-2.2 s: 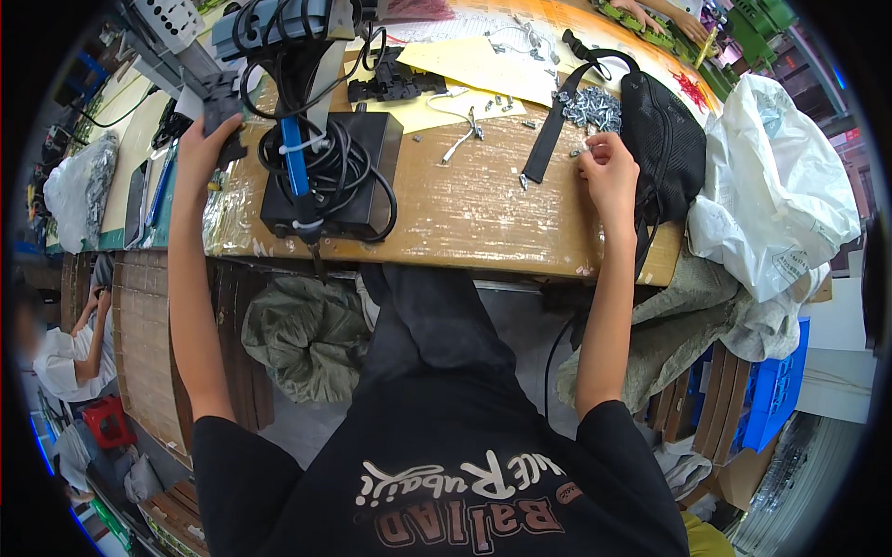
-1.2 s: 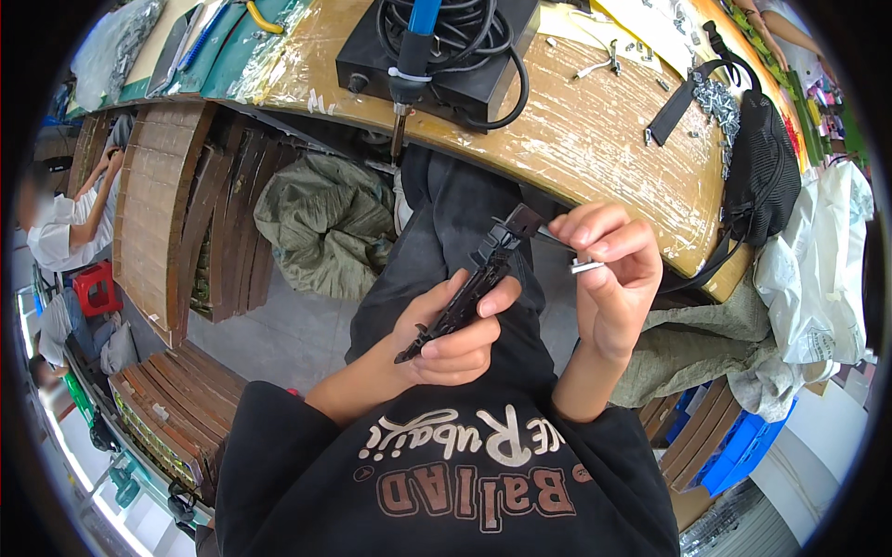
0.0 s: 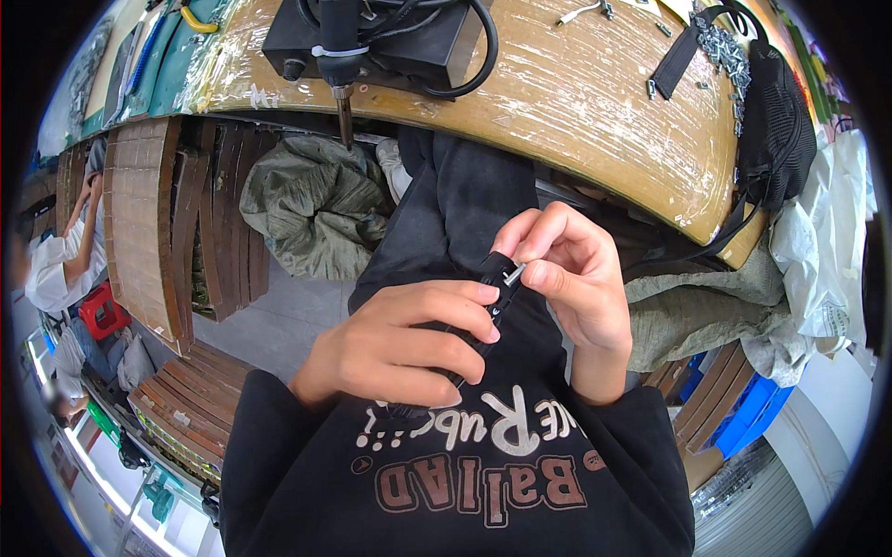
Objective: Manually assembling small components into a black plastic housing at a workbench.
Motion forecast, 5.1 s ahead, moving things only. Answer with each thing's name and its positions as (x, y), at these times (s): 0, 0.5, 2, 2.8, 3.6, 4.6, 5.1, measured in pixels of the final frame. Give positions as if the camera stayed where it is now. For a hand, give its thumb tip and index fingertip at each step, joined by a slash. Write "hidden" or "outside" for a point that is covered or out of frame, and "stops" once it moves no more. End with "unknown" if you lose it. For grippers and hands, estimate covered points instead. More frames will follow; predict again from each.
black plastic housing: (467, 327) (462, 334) (403, 236) (398, 231) hidden (389, 220) (390, 218)
left hand: (452, 397)/(441, 386) (452, 391)/(443, 387) (380, 223)/(373, 185) (373, 212)/(373, 173) unknown
right hand: (525, 273)/(530, 260) (508, 275)/(516, 262) (436, 240)/(427, 227) (422, 265)/(421, 236) unknown

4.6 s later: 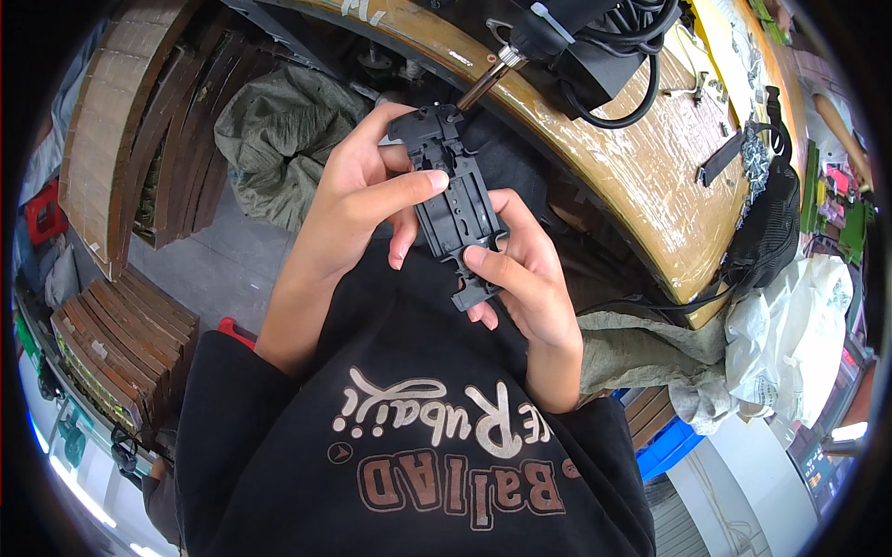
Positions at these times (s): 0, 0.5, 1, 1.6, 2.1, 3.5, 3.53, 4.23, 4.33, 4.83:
black plastic housing: (449, 203) (448, 201) (630, 349) hidden hidden hidden hidden hidden hidden hidden
black plastic housing: hidden hidden hidden hidden hidden hidden hidden (410, 223) (459, 273) (480, 326)
small silver metal pin: hidden hidden hidden hidden hidden hidden hidden (710, 235) (671, 251) (562, 298)
left hand: (440, 174)/(435, 131) (440, 170)/(433, 126) (552, 380)/(558, 363) outside outside unknown
right hand: (469, 248)/(466, 215) (469, 244)/(464, 210) (625, 361)/(634, 334) (598, 331)/(599, 337) (723, 195)/(740, 189) (724, 185)/(728, 184) (726, 184)/(729, 184) (705, 244)/(715, 229) (666, 260)/(681, 245) (571, 303)/(584, 295)

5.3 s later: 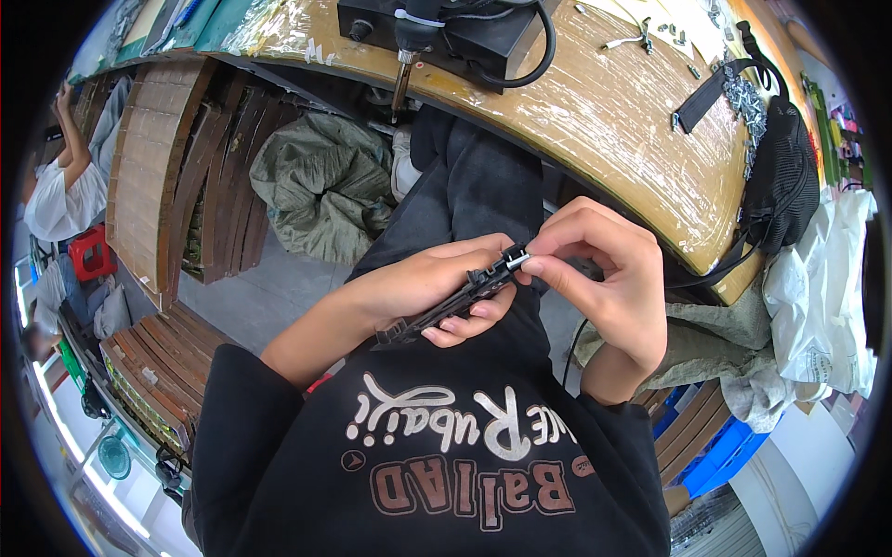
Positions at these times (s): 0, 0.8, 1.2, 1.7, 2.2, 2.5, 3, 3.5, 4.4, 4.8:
black plastic housing: (454, 298) (404, 281) (405, 214) (405, 205) (405, 204) (408, 202) (401, 194) (438, 209) hidden hidden
small silver metal pin: (517, 260) (466, 236) hidden hidden hidden hidden hidden hidden hidden hidden
left hand: (500, 250)/(521, 276) (429, 236)/(470, 241) (402, 161)/(402, 158) (401, 151)/(401, 148) (402, 150)/(402, 147) (402, 150)/(406, 143) (398, 139)/(401, 135) (436, 168)/(435, 160) (391, 207)/(404, 201) (216, 30)/(226, 20)
right hand: (532, 264)/(544, 253) (476, 236)/(464, 219) (424, 240)/(429, 217) (418, 238)/(427, 211) (418, 236)/(426, 210) unknown

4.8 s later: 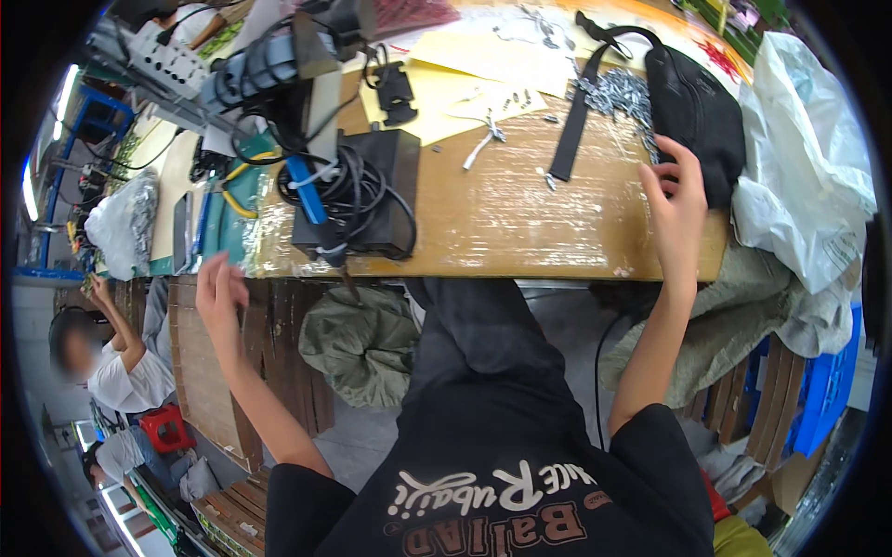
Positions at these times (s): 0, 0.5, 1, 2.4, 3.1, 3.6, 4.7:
black plastic housing: (394, 93) (394, 93) (394, 93) (216, 318) (461, 342) (484, 375) (487, 384)
small silver metal pin: hidden hidden hidden hidden (456, 324) (455, 341) (450, 347)
left hand: (224, 264)/(227, 253) (296, 143)/(297, 132) (298, 147)/(302, 134) (222, 326)/(225, 307) (446, 394)/(426, 373) (450, 417)/(434, 399) (436, 421)/(428, 400)
right hand: (648, 169)/(659, 145) (631, 140)/(637, 137) (625, 131)/(632, 128) (624, 175)/(618, 166) (462, 332)/(459, 316) (460, 344)/(458, 328) (452, 350)/(460, 336)

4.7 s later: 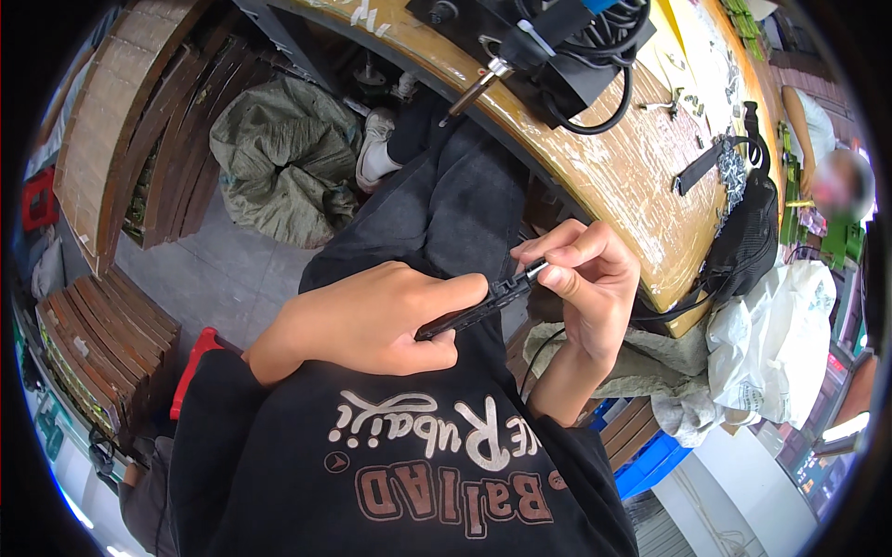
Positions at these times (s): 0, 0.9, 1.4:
black plastic housing: (477, 304) (426, 273) (423, 211)
small silver metal pin: (535, 269) (483, 231) (437, 133)
left hand: (444, 341)/(451, 310) (428, 251)/(466, 250) (441, 174)/(430, 157)
right hand: (537, 274)/(561, 267) (468, 248)/(496, 225) (449, 242)/(443, 231)

